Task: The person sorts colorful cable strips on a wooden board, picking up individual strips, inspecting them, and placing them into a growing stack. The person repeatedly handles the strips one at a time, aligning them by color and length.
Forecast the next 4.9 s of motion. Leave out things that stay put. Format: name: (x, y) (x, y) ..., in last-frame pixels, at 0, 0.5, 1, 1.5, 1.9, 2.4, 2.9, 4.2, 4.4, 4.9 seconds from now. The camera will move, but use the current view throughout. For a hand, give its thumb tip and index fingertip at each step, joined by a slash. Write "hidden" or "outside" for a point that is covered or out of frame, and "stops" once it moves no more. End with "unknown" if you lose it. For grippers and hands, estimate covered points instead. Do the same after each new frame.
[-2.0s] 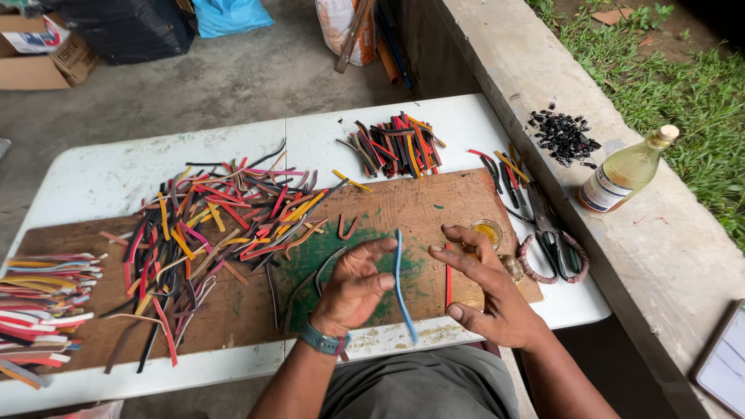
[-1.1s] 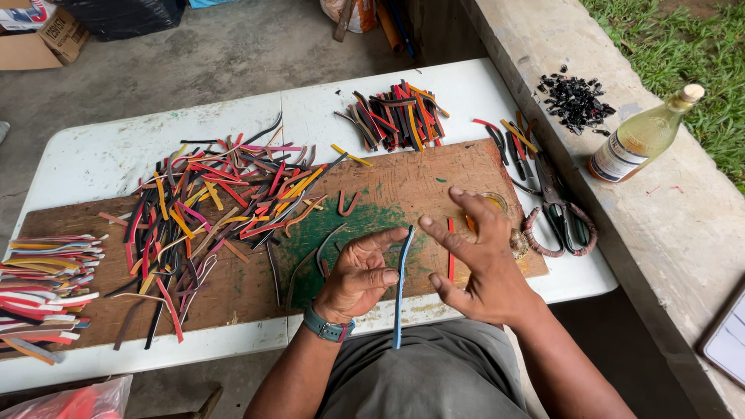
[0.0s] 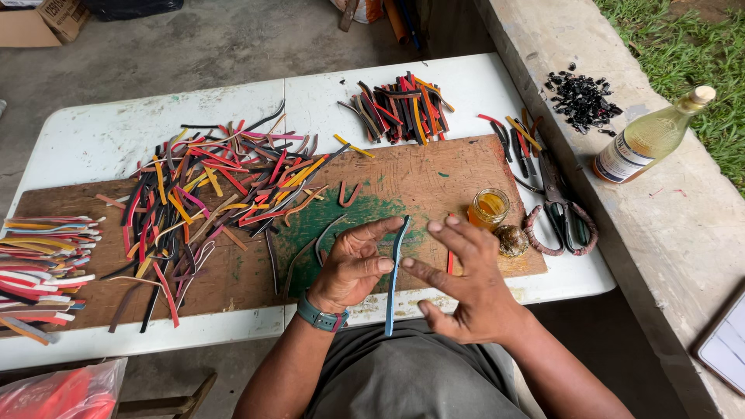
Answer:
blue strip: (393, 276) (395, 258) (391, 251) (395, 246) (394, 239) (384, 246) (372, 248) (360, 210) (360, 213) (380, 235)
left hand: (387, 263)/(397, 220) (386, 250)/(391, 227) (383, 249)/(384, 226) (387, 257)/(389, 220) (388, 260)/(390, 213) (375, 264)/(379, 218) (365, 265)/(369, 222) (371, 254)/(357, 191) (364, 259)/(356, 191) (376, 283)/(378, 208)
right hand: (418, 302)/(405, 260) (414, 298)/(404, 249) (476, 244)/(481, 221) (492, 225)/(488, 203) (421, 309)/(404, 253) (407, 310)/(389, 265) (396, 302)/(377, 256) (396, 299)/(383, 251) (403, 322)/(387, 282) (401, 293)/(388, 238)

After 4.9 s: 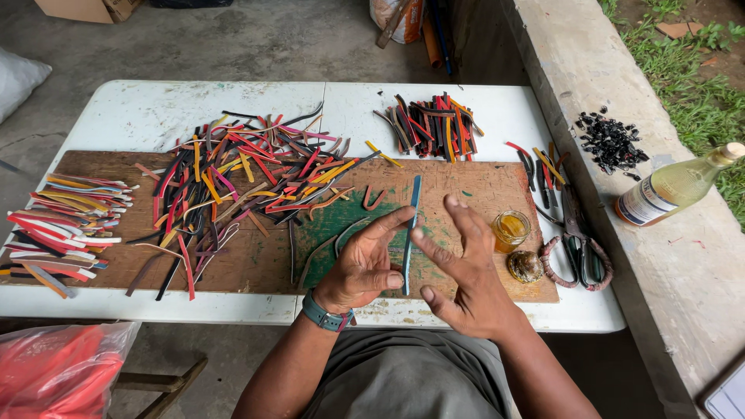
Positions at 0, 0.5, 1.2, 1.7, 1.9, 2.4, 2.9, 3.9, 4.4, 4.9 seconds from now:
blue strip: (410, 235) (426, 244) (420, 245) (457, 254) (456, 257) stops
left hand: (399, 281)/(409, 210) (413, 288)/(426, 213) (409, 286)/(424, 213) (447, 287)/(463, 238) (446, 281)/(462, 239) (441, 274)/(446, 232) (392, 258)/(400, 244) (300, 169)/(302, 158) (330, 172)/(335, 167) (339, 160)/(339, 160)
right hand: (422, 294)/(416, 240) (433, 317)/(427, 268) (434, 350)/(419, 306) (557, 291)/(562, 250) (555, 288)/(558, 251) (544, 280)/(554, 248) (531, 268)/(545, 241) (528, 268)/(539, 238) (507, 259)/(519, 227) (509, 248)/(516, 227)

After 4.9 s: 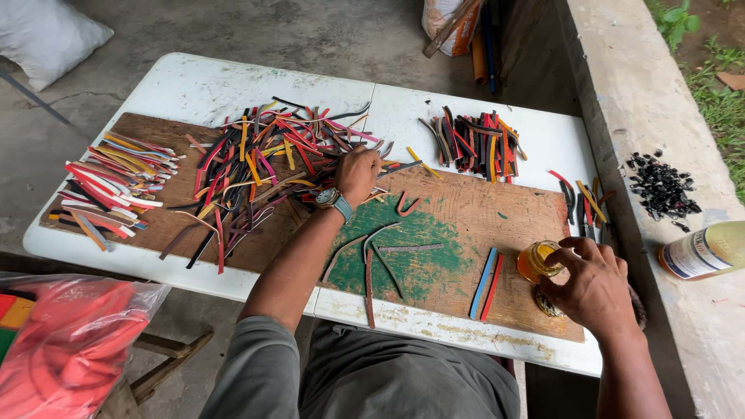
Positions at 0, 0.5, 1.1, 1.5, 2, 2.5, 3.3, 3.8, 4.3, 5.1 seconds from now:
orange-yellow strip: hidden (375, 188) (433, 274) (442, 269) (464, 284) (475, 295) (470, 281) (462, 274) (475, 269) (472, 278)
left hand: (377, 162)/(377, 162) (374, 187)/(365, 171) (429, 282)/(434, 258) (437, 274)/(446, 247) (449, 294)/(468, 255) (459, 301)/(482, 259) (453, 285)/(471, 249) (445, 292)/(458, 251) (455, 295)/(475, 245) (452, 305)/(474, 253)
right hand: (540, 281)/(551, 260) (533, 285)/(543, 258) (529, 284)/(541, 263) (540, 298)/(558, 272) (552, 332)/(540, 270) (507, 321)/(509, 262) (495, 334)/(497, 299) (551, 277)/(553, 261) (466, 334)/(469, 283) (472, 334)/(474, 287)

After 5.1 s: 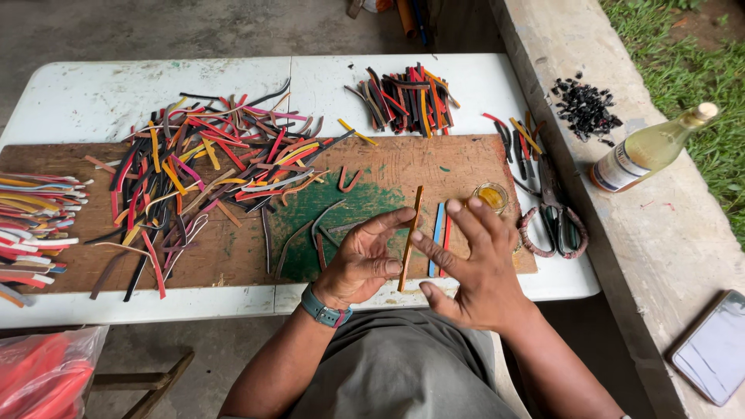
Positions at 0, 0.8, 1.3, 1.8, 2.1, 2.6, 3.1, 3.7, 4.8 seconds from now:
orange-yellow strip: (410, 239) (427, 251) (426, 242) stops
pale yellow strip: (298, 152) (298, 152) (298, 152) (302, 150) (305, 149) (308, 150) (416, 238) (422, 247) (424, 200)
left hand: (398, 269)/(413, 214) (425, 269)/(432, 231) (417, 261)/(424, 225) (298, 150)/(300, 149) (292, 146)/(292, 146) (310, 150)/(307, 137) (403, 256)/(419, 216) (408, 261)/(422, 220) (417, 227)/(420, 187)
right hand: (423, 293)/(416, 247) (513, 236)/(519, 190) (537, 248)/(541, 212) (493, 236)/(506, 200) (487, 222)/(494, 194) (493, 227)/(501, 196) (479, 275)/(460, 218) (451, 277)/(442, 228) (496, 226)/(503, 209)

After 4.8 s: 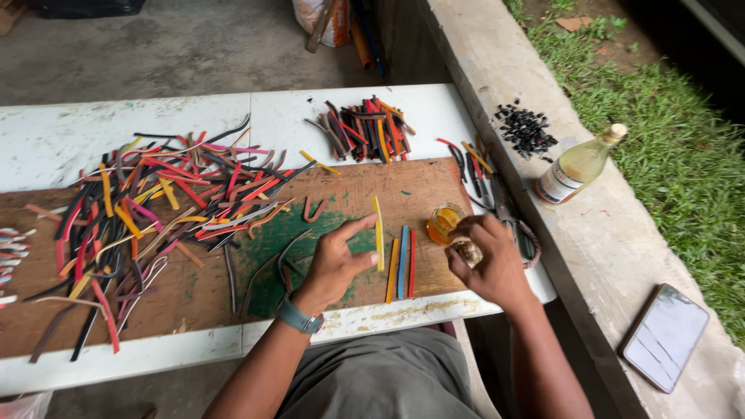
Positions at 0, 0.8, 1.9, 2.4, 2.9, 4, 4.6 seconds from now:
yellow strip: (319, 163) (319, 163) (341, 178) (337, 258) (350, 270) (368, 295) (364, 293)
left hand: (377, 258)/(377, 218) (367, 188)/(362, 175) (333, 164)/(327, 151) (337, 256)/(336, 236) (344, 276)/(345, 243) (359, 297)/(370, 254) (356, 293)/(365, 252)
right hand: (451, 253)/(456, 236) (464, 247)/(470, 223) (452, 238)/(456, 224) (441, 250)/(439, 219) (450, 255)/(453, 225) (399, 319)/(386, 266) (394, 341)/(375, 299)

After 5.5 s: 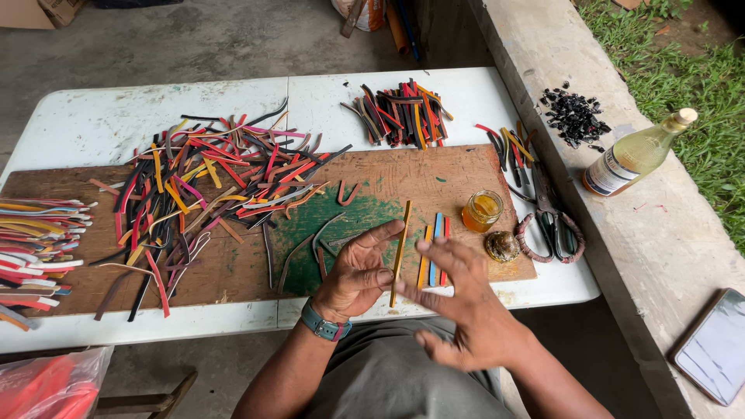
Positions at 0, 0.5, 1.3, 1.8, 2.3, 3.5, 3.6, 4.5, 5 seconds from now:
yellow strip: (400, 254) (399, 249) (412, 259) (419, 262) stops
red strip: hidden hidden hidden hidden hidden (312, 153) (333, 167) (378, 176) (410, 245)
red strip: hidden hidden hidden hidden hidden (323, 186) (348, 209) (410, 204) (412, 190)
left hand: (389, 277)/(400, 224) (386, 278)/(400, 217) (405, 275)/(416, 239) (392, 253)/(392, 222) (295, 167)/(295, 169) (313, 163)/(310, 144) (330, 182)/(328, 159) (378, 185)/(374, 170) (403, 243)/(409, 209)
right hand: (420, 332)/(399, 282) (414, 328)/(404, 292) (501, 291)/(507, 260) (499, 269)/(506, 246) (501, 229)/(504, 209) (475, 225)/(480, 197) (460, 235)/(462, 202) (409, 232)/(431, 180) (452, 260)/(443, 199)

